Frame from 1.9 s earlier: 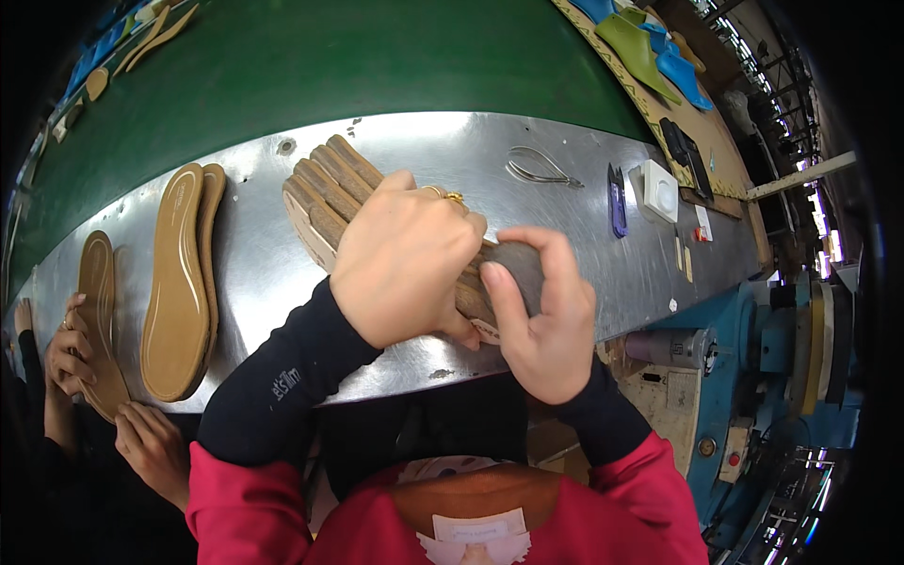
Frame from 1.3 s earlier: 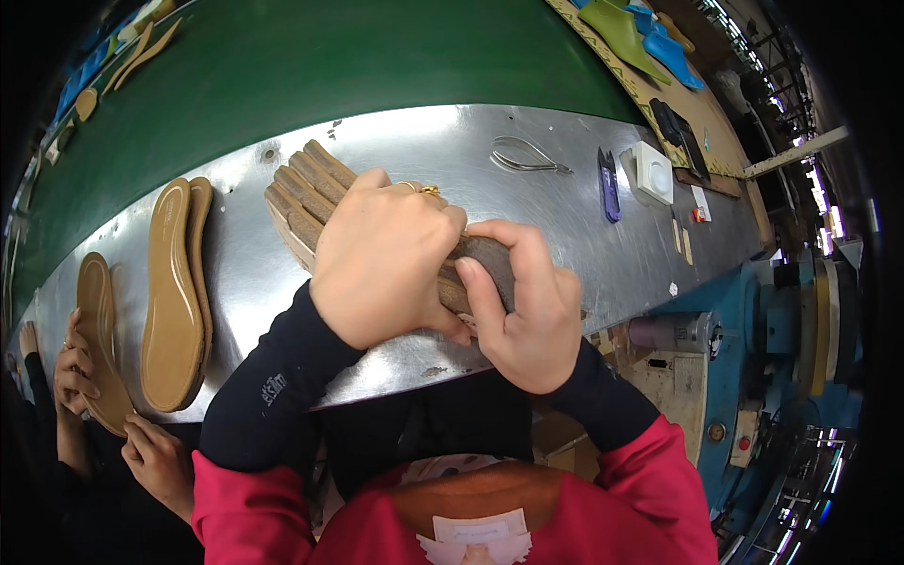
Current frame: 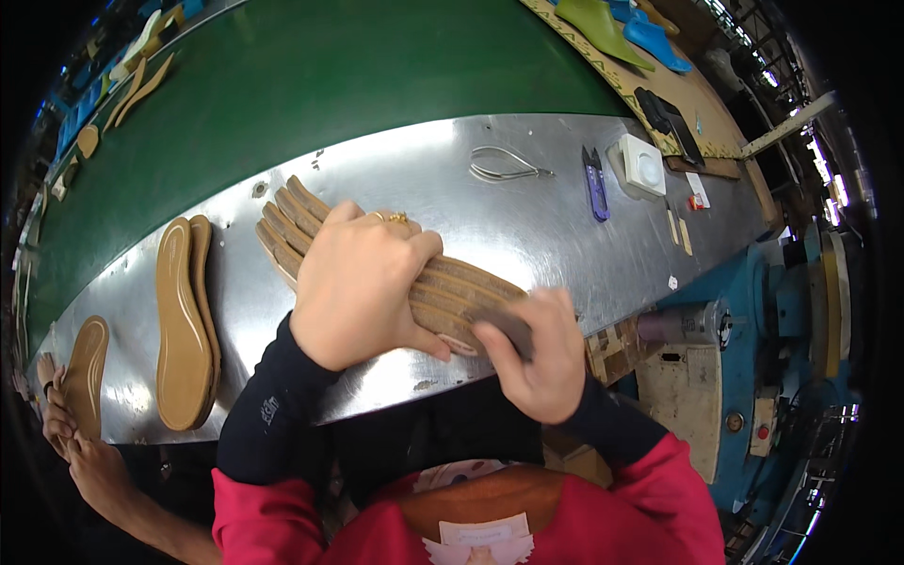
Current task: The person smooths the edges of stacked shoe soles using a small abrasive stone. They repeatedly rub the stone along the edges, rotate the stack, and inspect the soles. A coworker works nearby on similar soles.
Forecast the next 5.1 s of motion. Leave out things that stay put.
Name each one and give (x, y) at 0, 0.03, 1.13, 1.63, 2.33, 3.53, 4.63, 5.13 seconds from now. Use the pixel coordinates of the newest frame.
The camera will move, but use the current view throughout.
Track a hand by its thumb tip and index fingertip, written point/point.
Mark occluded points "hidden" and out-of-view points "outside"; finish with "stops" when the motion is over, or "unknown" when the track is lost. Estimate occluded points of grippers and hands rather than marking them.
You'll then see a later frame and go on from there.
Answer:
stack of tan shoe soles: (395, 278) (395, 276) (399, 274) (387, 267) (367, 269) (368, 252) (415, 275) (421, 277)
round gray abrasive stone: (503, 331) (517, 344) (565, 317) (565, 269) (557, 273) (528, 280) (424, 198) (449, 177)
left hand: (440, 342)/(423, 263) (440, 342)/(425, 263) (433, 344)/(433, 264) (410, 345)/(402, 245) (241, 284)/(345, 194) (252, 201)/(365, 186) (380, 210)/(421, 196) (411, 211)/(428, 185)
right hand: (479, 325)/(496, 309) (487, 333)/(503, 319) (545, 309)/(556, 297) (542, 259)/(546, 255) (542, 261)/(544, 258) (510, 280)/(528, 257) (417, 201)/(426, 175) (446, 184)/(457, 162)

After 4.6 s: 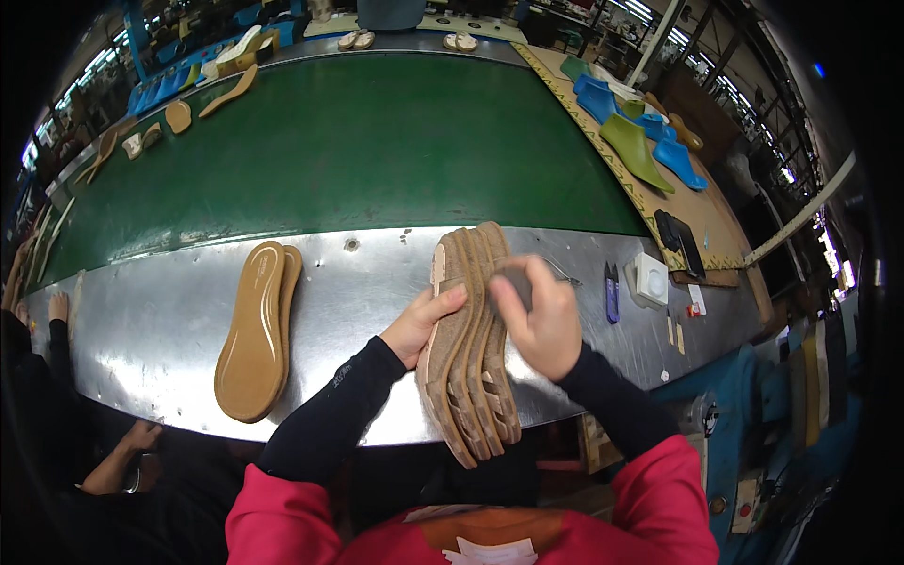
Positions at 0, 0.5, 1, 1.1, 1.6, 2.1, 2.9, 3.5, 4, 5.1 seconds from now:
stack of tan shoe soles: (470, 343) (476, 345) (479, 345) (477, 347) (480, 344) (475, 340) (433, 304) (418, 301) (493, 298) (495, 314)
round gray abrasive stone: (511, 288) (526, 277) (530, 298) (528, 300) (541, 268) (545, 281) (547, 326) (554, 336) stops
left hand: (459, 289)/(483, 284) (483, 294)/(490, 277) (487, 294)/(493, 278) (485, 296)/(493, 278) (478, 300)/(487, 276) (467, 298)/(481, 277) (397, 274)/(434, 249) (349, 347)/(397, 251) (439, 334)/(440, 223) (486, 328)/(456, 240)
right hand: (495, 288)/(504, 272) (513, 280)/(524, 266) (514, 298)/(523, 285) (513, 300)/(523, 285) (522, 267)/(534, 254) (510, 275)/(525, 262) (536, 319)/(552, 302) (513, 344)/(420, 364) (480, 329)/(528, 242) (480, 303)/(511, 249)

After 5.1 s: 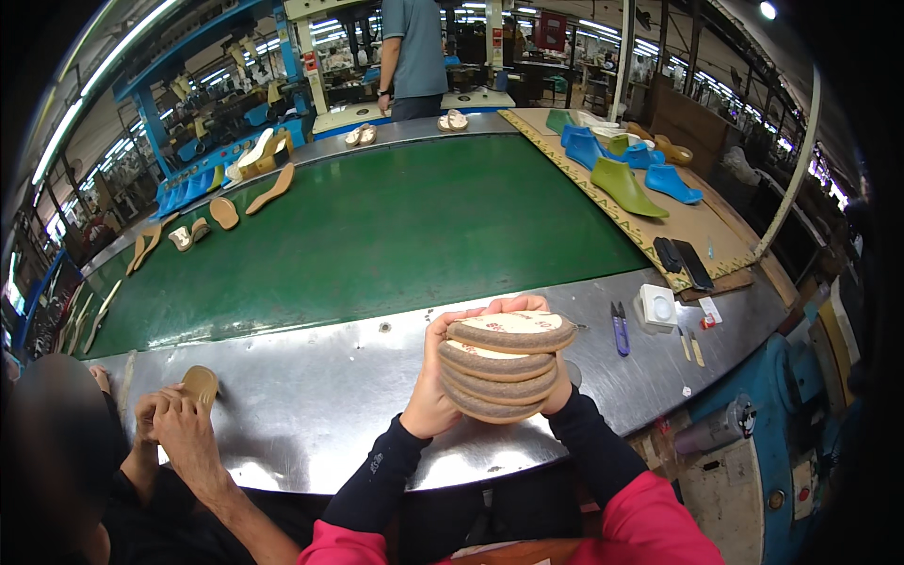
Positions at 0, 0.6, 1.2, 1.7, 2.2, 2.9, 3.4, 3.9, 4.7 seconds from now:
stack of tan shoe soles: (501, 364) (405, 342) (405, 363) (436, 363) (500, 373) (462, 384) (442, 362) (446, 360) (490, 435)
left hand: (498, 377)/(463, 311) (348, 359)/(406, 298) (359, 342)/(396, 301) (419, 328)/(458, 311) (473, 354)/(453, 311) (487, 370)/(472, 313) (425, 394)/(428, 314) (422, 404)/(436, 302) (492, 461)/(485, 339)
right hand: (486, 357)/(505, 310) (475, 404)/(505, 337) (455, 428)/(493, 355) (449, 417)/(491, 359) (489, 411)/(518, 364) (464, 426)/(470, 339) (512, 410)/(556, 334) (504, 415)/(536, 354) (509, 483)/(467, 500)

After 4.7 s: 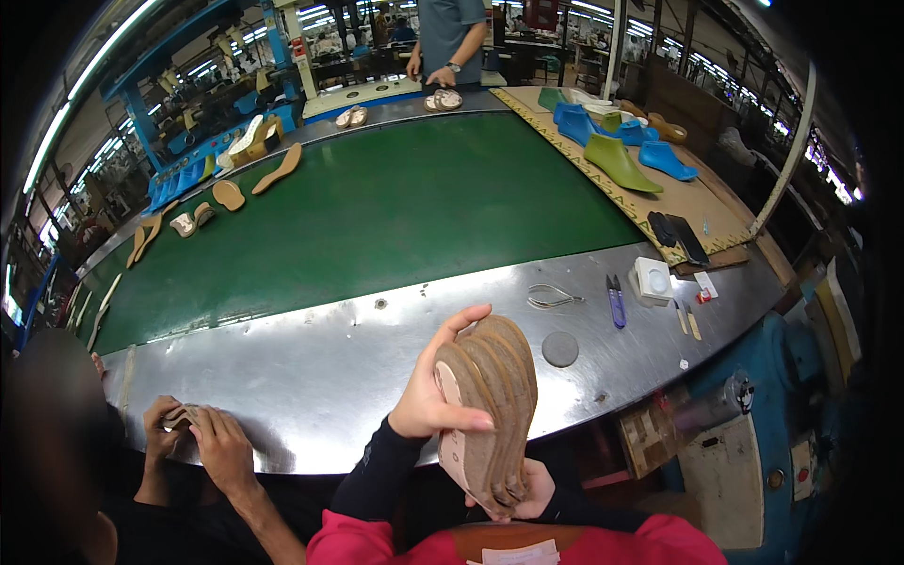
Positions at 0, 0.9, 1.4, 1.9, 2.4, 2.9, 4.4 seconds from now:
stack of tan shoe soles: (489, 407) (530, 449) (533, 465) (542, 458) (537, 490) (527, 473) (528, 462)
round gray abrasive stone: (559, 349) (559, 349) (559, 349) (559, 349) (559, 349) (568, 355) (557, 432)
left hand: (491, 431)/(481, 309) (545, 478)/(554, 407) (521, 452)/(553, 434) (544, 497)/(556, 389) (548, 498)/(527, 434) (539, 482)/(513, 418) (544, 472)/(529, 429)
right hand: (509, 458)/(468, 475) (540, 473)/(512, 464) (540, 481)/(513, 475) (541, 485)/(514, 480) (599, 421)/(595, 426) (555, 359)/(567, 334) (536, 449)/(537, 423)

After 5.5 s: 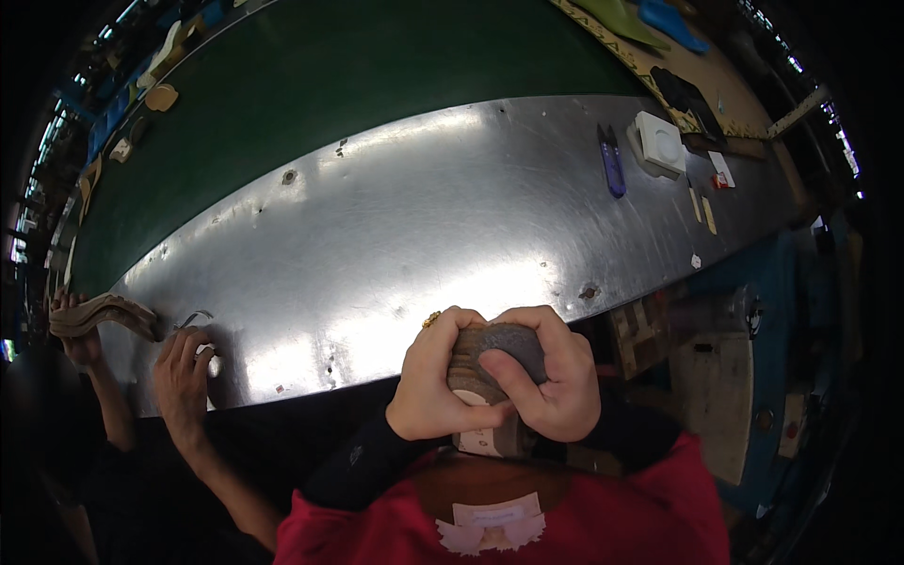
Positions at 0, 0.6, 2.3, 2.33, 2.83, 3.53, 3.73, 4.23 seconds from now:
stack of tan shoe soles: (487, 391) (483, 390) (521, 331) (521, 331) (515, 349) stops
round gray abrasive stone: (510, 353) (500, 348) (540, 219) stops
left hand: (512, 400)/(484, 332) (506, 402)/(484, 330) (522, 389)/(531, 320) (523, 389)/(533, 322) (521, 393)/(540, 329) (519, 397)/(544, 335) stops
right hand: (503, 365)/(510, 333) (486, 358)/(491, 322) (385, 227)/(379, 188) stops

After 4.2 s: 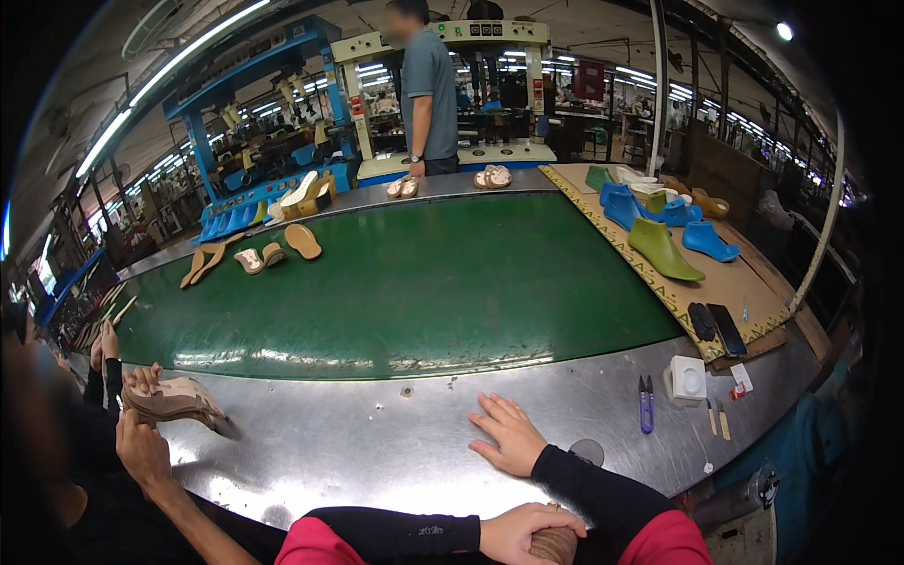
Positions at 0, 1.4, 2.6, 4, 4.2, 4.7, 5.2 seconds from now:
stack of tan shoe soles: (554, 545) outside hidden hidden hidden hidden hidden
left hand: outside/(579, 534) (552, 533)/(574, 517) (509, 428)/(505, 409) (493, 424)/(488, 420) (493, 427)/(488, 424) (491, 430)/(486, 429) (486, 425)/(481, 422)

